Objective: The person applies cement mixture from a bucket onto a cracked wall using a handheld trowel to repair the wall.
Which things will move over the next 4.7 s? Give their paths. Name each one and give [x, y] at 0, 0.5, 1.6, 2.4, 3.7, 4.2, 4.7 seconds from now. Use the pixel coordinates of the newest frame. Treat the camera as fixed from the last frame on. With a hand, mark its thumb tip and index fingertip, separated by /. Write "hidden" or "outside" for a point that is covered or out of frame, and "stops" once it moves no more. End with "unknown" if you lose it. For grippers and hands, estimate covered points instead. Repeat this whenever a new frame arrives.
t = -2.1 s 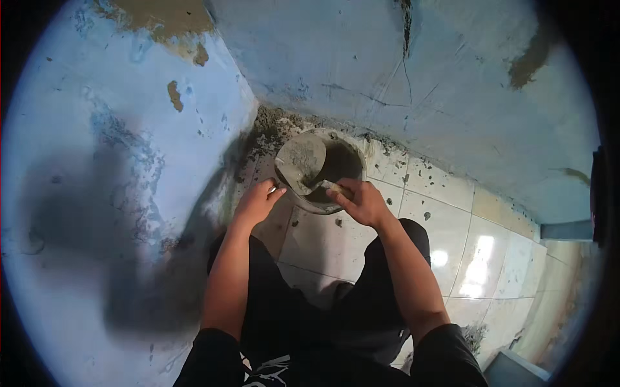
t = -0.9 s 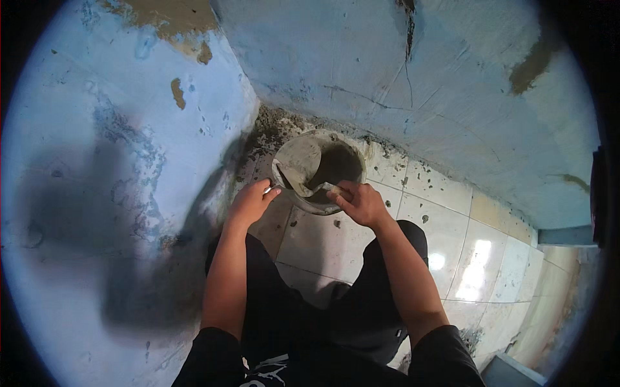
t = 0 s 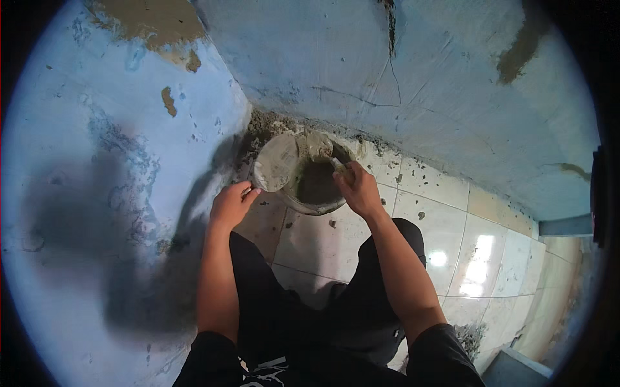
large oval-bladed trowel: [275, 164] [293, 168] [291, 159] [279, 133] [268, 129] [268, 132] [289, 143]
small pointed trowel with wooden handle: [325, 152] [317, 146] [325, 153] [337, 155] [321, 164] [327, 148] [317, 164]
left hand: [258, 192]/[249, 194] [272, 189]/[270, 181] [271, 182]/[270, 176] [236, 157]/[241, 151] [234, 157]/[233, 154] [231, 163]/[230, 152] [271, 181]/[270, 172]
right hand: [336, 175]/[347, 168] [346, 164]/[335, 177] [348, 169]/[333, 188] [346, 167]/[338, 188] [344, 194]/[352, 180] [356, 162]/[359, 152] [339, 183]/[345, 176]

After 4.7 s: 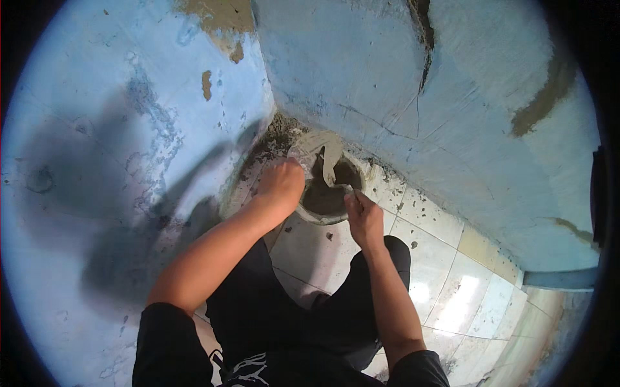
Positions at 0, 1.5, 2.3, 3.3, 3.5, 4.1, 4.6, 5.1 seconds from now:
large oval-bladed trowel: [310, 151] hidden [311, 156] [312, 124] [315, 121] [300, 143] stops
small pointed trowel with wooden handle: [331, 176] outside outside [331, 143] [340, 148] [260, 6] outside outside
left hand: [286, 182]/[287, 174] [308, 179]/[296, 176] [301, 181]/[295, 181] [287, 153]/[276, 162] [291, 150]/[280, 161] [291, 161]/[280, 163] [301, 167]/[292, 168] [295, 166]/[285, 167]
right hand: [349, 197]/[354, 192] [279, 19]/[258, 32] outside [359, 167]/[366, 162] [363, 175]/[370, 166] [289, 39]/[288, 41] outside outside

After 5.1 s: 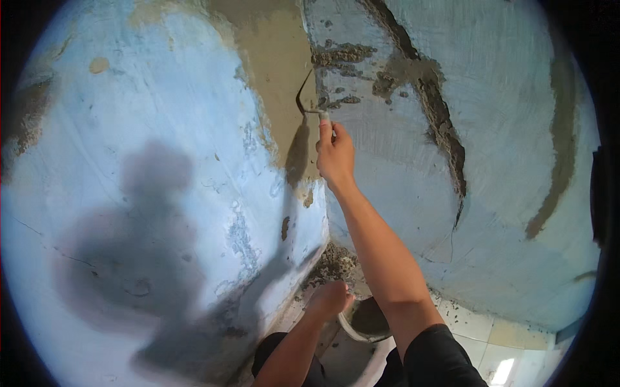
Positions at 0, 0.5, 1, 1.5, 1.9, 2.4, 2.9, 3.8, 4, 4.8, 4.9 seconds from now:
large oval-bladed trowel: [356, 281] [356, 281] [357, 282] [366, 280] [368, 278] [341, 287] [288, 304] [274, 309] [314, 284] [305, 294] [300, 296]
small pointed trowel with wooden handle: [309, 99] [240, 144] [293, 102] [293, 97] [303, 81] [302, 68] [292, 71] [300, 98] [268, 91] [304, 94] [301, 100]
left hand: [351, 298]/[342, 298] [355, 288]/[352, 284] [354, 297]/[344, 296] [362, 295]/[351, 295] [360, 295]/[348, 295] [339, 303]/[332, 295] [286, 338]/[277, 329] [272, 333]/[262, 322] [268, 339]/[260, 330] stops
right hand: [322, 124]/[319, 132] [283, 174]/[284, 167] [310, 136]/[311, 139] [312, 127]/[313, 133] [314, 114]/[314, 116] [309, 106]/[311, 111] [302, 103]/[303, 116] [296, 122]/[287, 139] [280, 116]/[272, 136] [322, 115]/[317, 122] [317, 120]/[310, 128]

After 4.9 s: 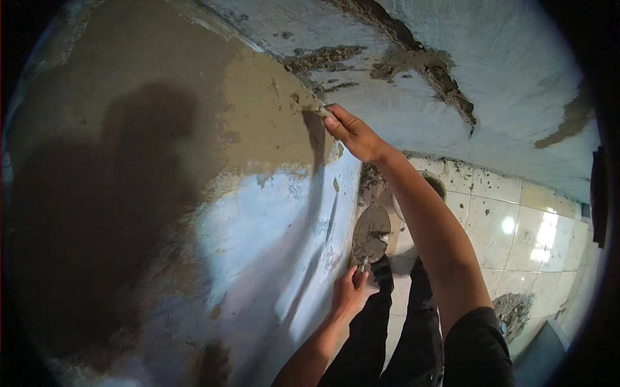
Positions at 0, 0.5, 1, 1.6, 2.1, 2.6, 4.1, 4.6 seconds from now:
large oval-bladed trowel: [371, 235] [368, 232] [382, 222] [365, 251] [383, 223] [382, 226] [368, 246] [366, 245]
small pointed trowel with wooden handle: [294, 99] [306, 122] [321, 151] [299, 114] [303, 126] [288, 129] [301, 108] [302, 137]
right hand: [326, 120]/[319, 119] [336, 148]/[333, 152] [341, 174]/[341, 188] [320, 149]/[324, 165] [323, 162]/[324, 178] [314, 165]/[319, 177] [326, 137]/[328, 153] [330, 167]/[333, 177]

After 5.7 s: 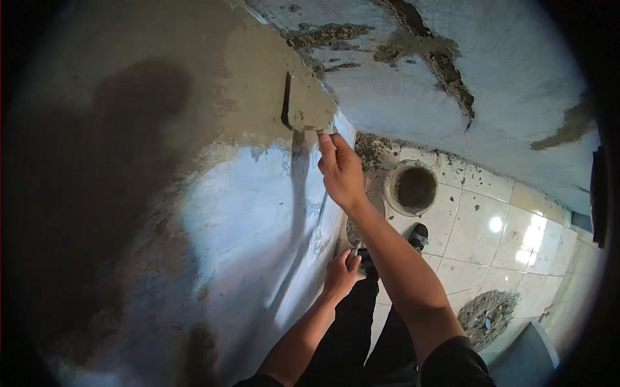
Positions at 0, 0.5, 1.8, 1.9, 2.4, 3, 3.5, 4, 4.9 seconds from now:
large oval-bladed trowel: [356, 230] [371, 219] [400, 212] [397, 212] [422, 236] [457, 316] [497, 371] [517, 362] [465, 358]
small pointed trowel with wooden handle: [301, 111] [298, 136] [428, 216] [436, 217] [455, 224] [480, 266] [552, 246] [537, 251] [535, 285]
left hand: [359, 257]/[351, 253] [360, 263]/[354, 258] [381, 258]/[384, 257] [381, 259]/[384, 259] [396, 292]/[392, 296] [359, 377]/outside outside outside outside
right hand: [320, 143]/[322, 158] [307, 170]/[308, 183] [437, 230]/[438, 218] [445, 232]/[446, 221] [480, 264]/[473, 270] [505, 301]/[502, 303] [519, 301]/[541, 281] [518, 284]/[530, 261] [543, 321]/[551, 293]

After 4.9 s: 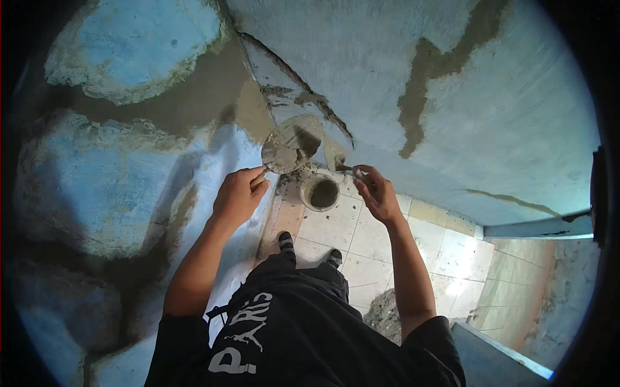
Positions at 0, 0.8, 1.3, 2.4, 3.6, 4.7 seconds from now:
large oval-bladed trowel: [292, 145] [314, 144] [301, 137] [260, 181] [259, 204] [264, 210]
small pointed trowel with wooden handle: [336, 159] [317, 161] [309, 147] [269, 137] [253, 126] [249, 123]
left hand: [268, 183]/[261, 172] [300, 190]/[300, 168] [301, 187]/[294, 159] [260, 214]/[256, 196] [264, 229]/[260, 216] [266, 235]/[262, 222]
right hand: [358, 182]/[361, 173] [328, 185]/[319, 198] [313, 170]/[302, 172] [274, 155]/[262, 157] [259, 141]/[257, 145] [254, 139]/[257, 139]

